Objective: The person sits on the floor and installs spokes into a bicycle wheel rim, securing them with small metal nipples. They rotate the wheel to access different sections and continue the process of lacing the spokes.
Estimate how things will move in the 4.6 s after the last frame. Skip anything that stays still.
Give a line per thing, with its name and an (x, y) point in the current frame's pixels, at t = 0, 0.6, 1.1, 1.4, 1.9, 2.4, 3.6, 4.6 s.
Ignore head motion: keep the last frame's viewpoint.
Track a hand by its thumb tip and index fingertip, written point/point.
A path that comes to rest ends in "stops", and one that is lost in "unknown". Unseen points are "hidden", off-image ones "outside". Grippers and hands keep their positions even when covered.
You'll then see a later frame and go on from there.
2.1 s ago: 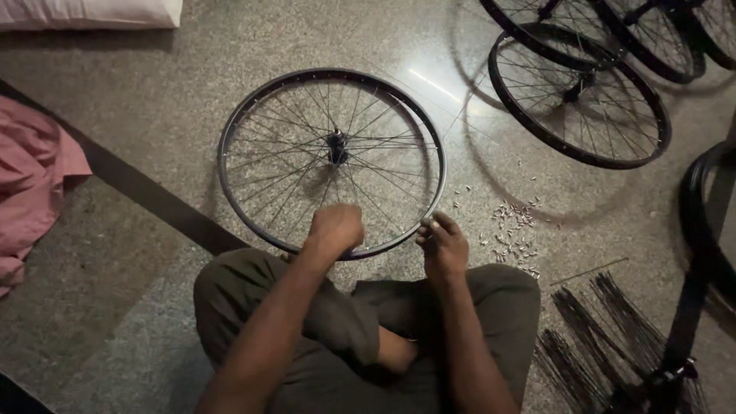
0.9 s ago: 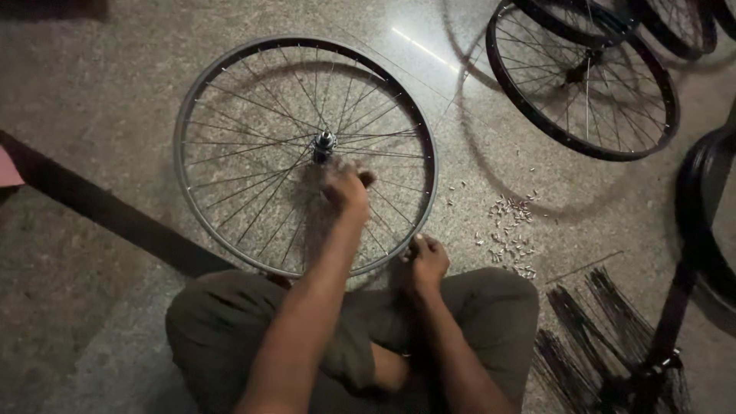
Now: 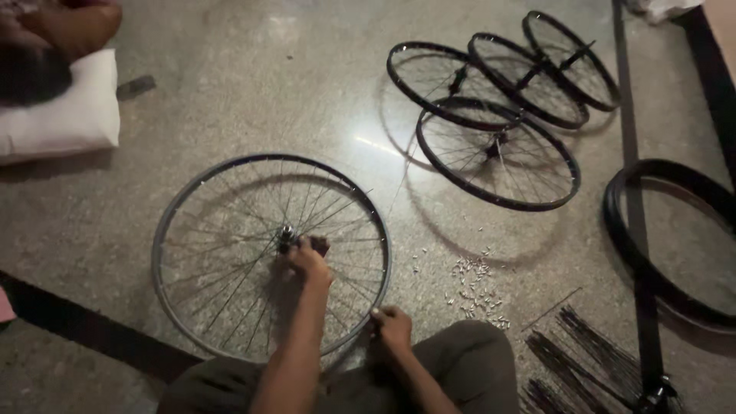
black spoked bicycle wheel: (271, 260) (279, 270) (279, 272) (287, 274) (280, 273) stops
left hand: (303, 233)/(306, 237) (308, 257)/(321, 264) (330, 319)/(323, 319) (349, 330)/(341, 331) (354, 316)/(355, 323) (355, 316)/(355, 319) (358, 311)/(354, 314) (361, 321)/(359, 320)
right hand: (374, 310)/(374, 315) (378, 309)/(377, 314) (382, 310)/(380, 309) (385, 310)/(382, 307) (375, 327)/(372, 322) (362, 334)/(362, 326) (363, 333)/(366, 329) (365, 329)/(371, 323)

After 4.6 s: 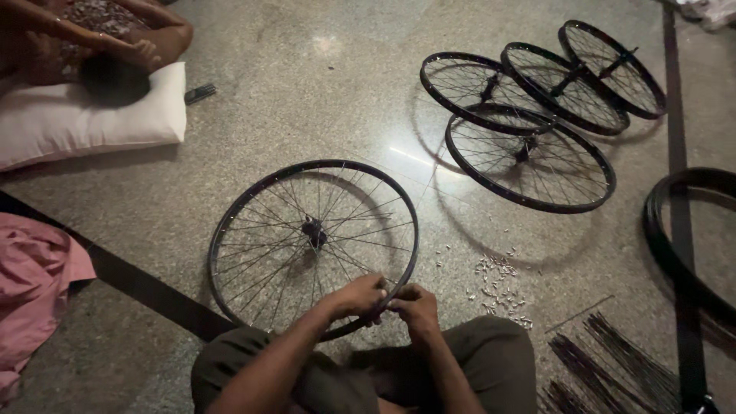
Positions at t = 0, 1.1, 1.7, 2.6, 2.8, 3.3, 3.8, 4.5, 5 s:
left hand: (385, 294)/(383, 295) (389, 294)/(386, 301) (388, 300)/(384, 306) (371, 311)/(368, 308) (383, 299)/(376, 295) (385, 291)/(386, 297) (385, 295)/(387, 300) (386, 295)/(382, 305) (383, 294)/(373, 303)
right hand: (389, 303)/(394, 299) (423, 291)/(423, 287) (432, 288)/(431, 280) (419, 292)/(416, 286) (408, 297)/(406, 293) (400, 307)/(400, 301) (391, 308)/(393, 304) stops

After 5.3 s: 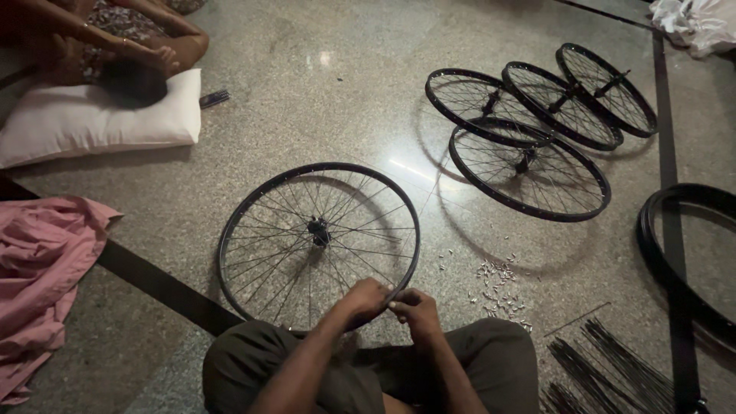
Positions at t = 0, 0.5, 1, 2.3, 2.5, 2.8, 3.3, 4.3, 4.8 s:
black spoked bicycle wheel: (319, 250) (322, 249) (331, 237) (323, 236) (325, 232) (323, 232) (320, 229) (322, 232) (318, 245)
left hand: (388, 297)/(382, 299) (388, 293)/(385, 304) (367, 288)/(361, 284) (360, 237)/(361, 237) (352, 238)/(349, 236) (358, 233)/(351, 233) (361, 234)/(358, 223) (357, 232)/(354, 232) (348, 247)/(350, 252)
right hand: (393, 304)/(394, 300) (402, 302)/(402, 298) (440, 280)/(438, 275) (413, 292)/(416, 297) (413, 293)/(416, 298) (411, 292)/(414, 297) (409, 291)/(413, 296) stops

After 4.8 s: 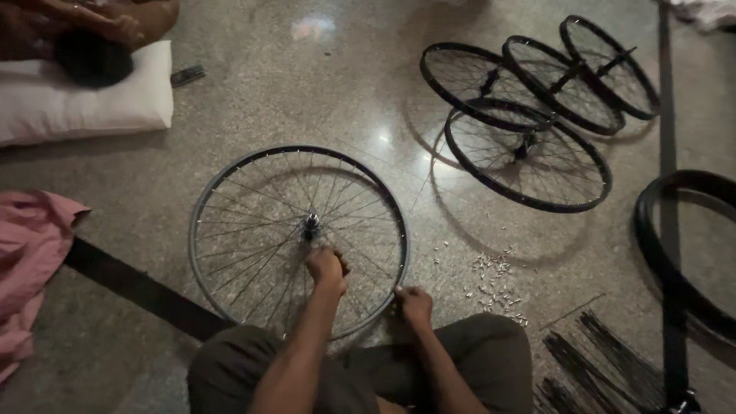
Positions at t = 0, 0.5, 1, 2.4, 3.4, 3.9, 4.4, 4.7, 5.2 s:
left hand: (331, 245)/(333, 250) (348, 305)/(342, 305) (371, 287)/(369, 285) (375, 290)/(371, 290) (388, 289)/(385, 292) (386, 293)/(378, 296) (386, 295)/(378, 298) (379, 302)/(376, 299) (363, 295)/(358, 287)
right hand: (397, 286)/(396, 292) (400, 282)/(396, 285) (396, 298)/(392, 291) (378, 305)/(381, 302) (391, 304)/(389, 297) (389, 303)/(389, 298) (433, 288)/(431, 278) (432, 280)/(430, 273) (398, 289)/(398, 285)

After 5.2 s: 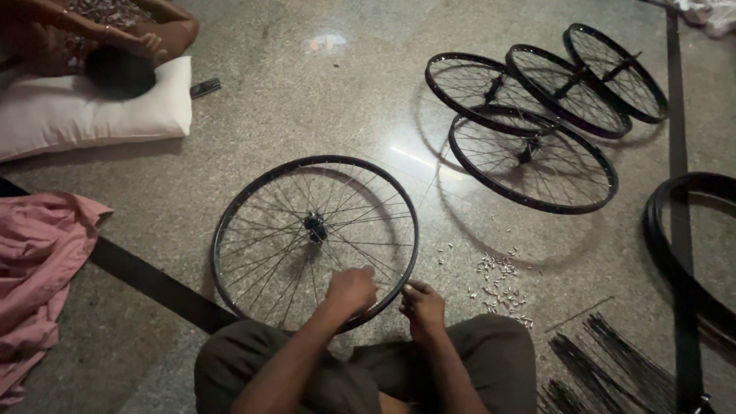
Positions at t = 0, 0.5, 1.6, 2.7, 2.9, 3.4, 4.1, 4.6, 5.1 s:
black spoked bicycle wheel: (315, 244) (317, 243) (315, 242) (313, 241) (314, 241) (315, 239) (311, 236) (312, 228) (305, 227)
left hand: (372, 292)/(367, 285) (385, 288)/(380, 285) (387, 285)/(387, 291) (382, 291)/(376, 290) (383, 285)/(375, 288) (381, 286)/(376, 289) (360, 275)/(351, 273) (348, 222)/(332, 227) (342, 226)/(336, 231)
right hand: (407, 288)/(406, 284) (400, 295)/(398, 291) (391, 295)/(397, 294) (386, 300)/(387, 296) (385, 300)/(387, 294) (387, 299)/(388, 293) (414, 272)/(413, 272) (403, 275)/(400, 281) (394, 286)/(394, 294)

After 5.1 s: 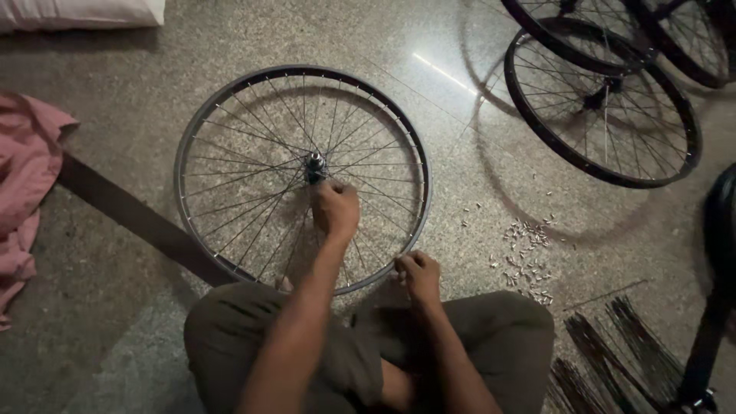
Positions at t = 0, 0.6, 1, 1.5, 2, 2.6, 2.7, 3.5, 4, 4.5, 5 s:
black spoked bicycle wheel: (304, 179) (301, 194) (314, 197) (317, 203) (313, 199) (316, 197) (315, 198) (317, 199) (319, 199) (316, 199) (306, 199)
left hand: (349, 185)/(341, 189) (341, 210)/(349, 217) (375, 267)/(367, 257) (386, 262)/(379, 255) (388, 258)/(381, 254) (388, 256)/(381, 247) (389, 256)/(381, 246) (395, 251)/(384, 242) (396, 254)/(385, 245) (390, 251)/(378, 245) (390, 260)/(381, 264)
right hand: (402, 257)/(399, 266) (401, 257)/(397, 265) (408, 258)/(408, 268) (507, 280)/(513, 254) (502, 306)/(493, 276) (514, 279)/(517, 278) (534, 283)/(532, 275) (401, 282)/(398, 273) (397, 277)/(398, 272) (398, 274)/(404, 271) (390, 273)/(393, 268)

